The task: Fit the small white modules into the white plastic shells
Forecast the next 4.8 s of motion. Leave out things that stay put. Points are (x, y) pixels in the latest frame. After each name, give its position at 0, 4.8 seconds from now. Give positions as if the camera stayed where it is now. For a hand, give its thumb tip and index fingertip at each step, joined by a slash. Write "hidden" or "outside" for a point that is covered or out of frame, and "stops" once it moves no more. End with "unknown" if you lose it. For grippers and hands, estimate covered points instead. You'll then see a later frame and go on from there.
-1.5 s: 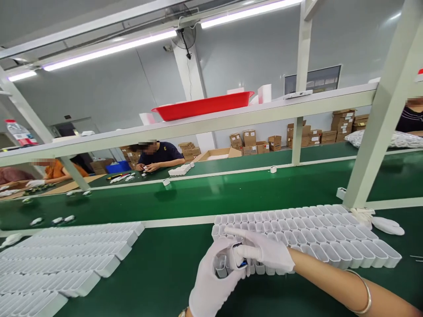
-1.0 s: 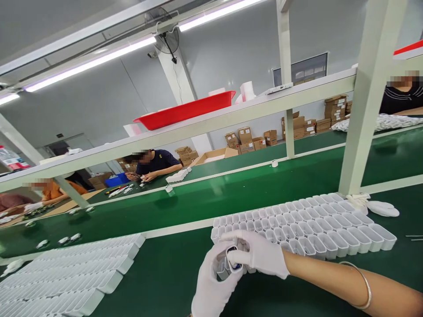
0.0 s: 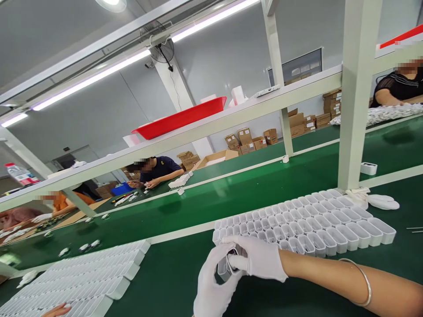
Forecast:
white plastic shell: (231, 262) (240, 199)
left hand: (236, 265)/(231, 247) (220, 242)/(203, 209)
right hand: (232, 263)/(220, 246) (227, 246)/(224, 247)

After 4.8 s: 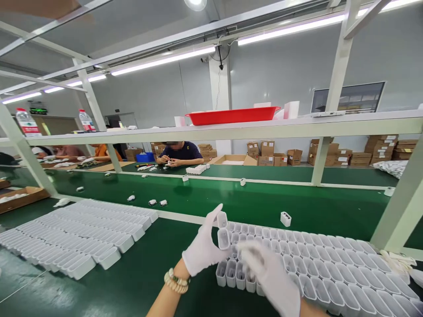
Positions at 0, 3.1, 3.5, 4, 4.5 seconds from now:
white plastic shell: (223, 239) (218, 248) (229, 265) (229, 267) (230, 270)
white plastic shell: (222, 219) (213, 229) (225, 242) (227, 244) (230, 247)
small white module: (163, 203) (205, 199) (232, 259) (231, 259) (232, 263)
left hand: (227, 246)/(219, 206) (210, 231)/(210, 220) (232, 267)/(227, 233) (232, 267)/(232, 237) (233, 268)/(234, 242)
right hand: (237, 255)/(231, 253) (205, 198)/(208, 194) (244, 276)/(235, 258) (243, 275)/(234, 274) (244, 277)/(243, 281)

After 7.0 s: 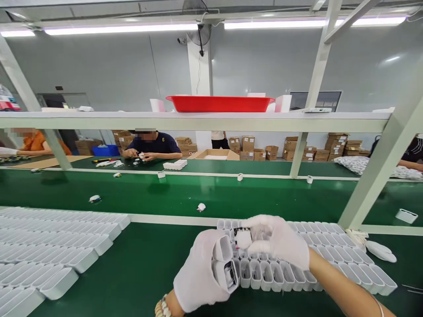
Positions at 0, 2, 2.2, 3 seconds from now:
white plastic shell: (227, 276) (238, 284) (242, 289) (248, 299)
white plastic shell: (223, 248) (233, 258) (238, 259) (243, 266)
small white module: (230, 276) (240, 287) (241, 293) (242, 305)
small white module: (243, 238) (240, 259) (240, 261) (238, 266)
left hand: (226, 274)/(224, 236) (231, 282)/(238, 252) (232, 286)/(240, 249) (234, 287)/(235, 251)
right hand: (245, 248)/(240, 226) (245, 278)/(234, 252) unknown

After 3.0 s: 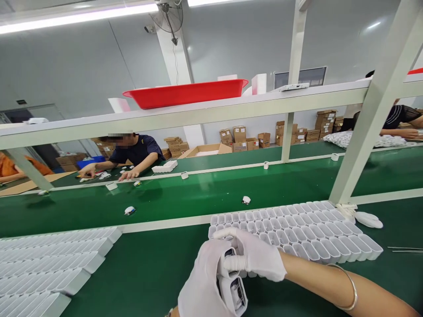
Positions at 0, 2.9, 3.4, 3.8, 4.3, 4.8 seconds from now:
white plastic shell: (235, 295) (294, 199) stops
white plastic shell: (228, 262) (287, 191) stops
small white module: (246, 200) hidden (247, 255) (250, 250) (249, 256) (247, 259)
white plastic shell: hidden hidden (231, 254) (231, 263) stops
left hand: (230, 279)/(227, 244) (236, 200)/(235, 196) (243, 251)/(227, 256) (246, 283)/(234, 239) (241, 264)/(235, 241) (236, 260)/(236, 241)

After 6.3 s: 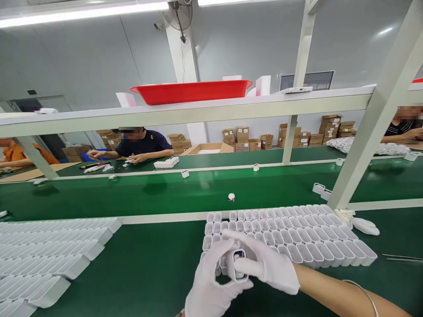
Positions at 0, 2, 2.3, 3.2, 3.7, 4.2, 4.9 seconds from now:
white plastic shell: (237, 265) (275, 195) stops
small white module: (231, 196) hidden (226, 232) (225, 237) (224, 240) (234, 252) (229, 239)
white plastic shell: hidden (205, 223) (218, 236) (217, 239) (219, 241) (226, 252) (222, 247)
left hand: (244, 278)/(231, 243) (207, 221)/(207, 215) (217, 243)/(217, 222) (216, 245)/(221, 224) (220, 248)/(221, 226) (227, 255)/(226, 235) (224, 253)/(222, 236)

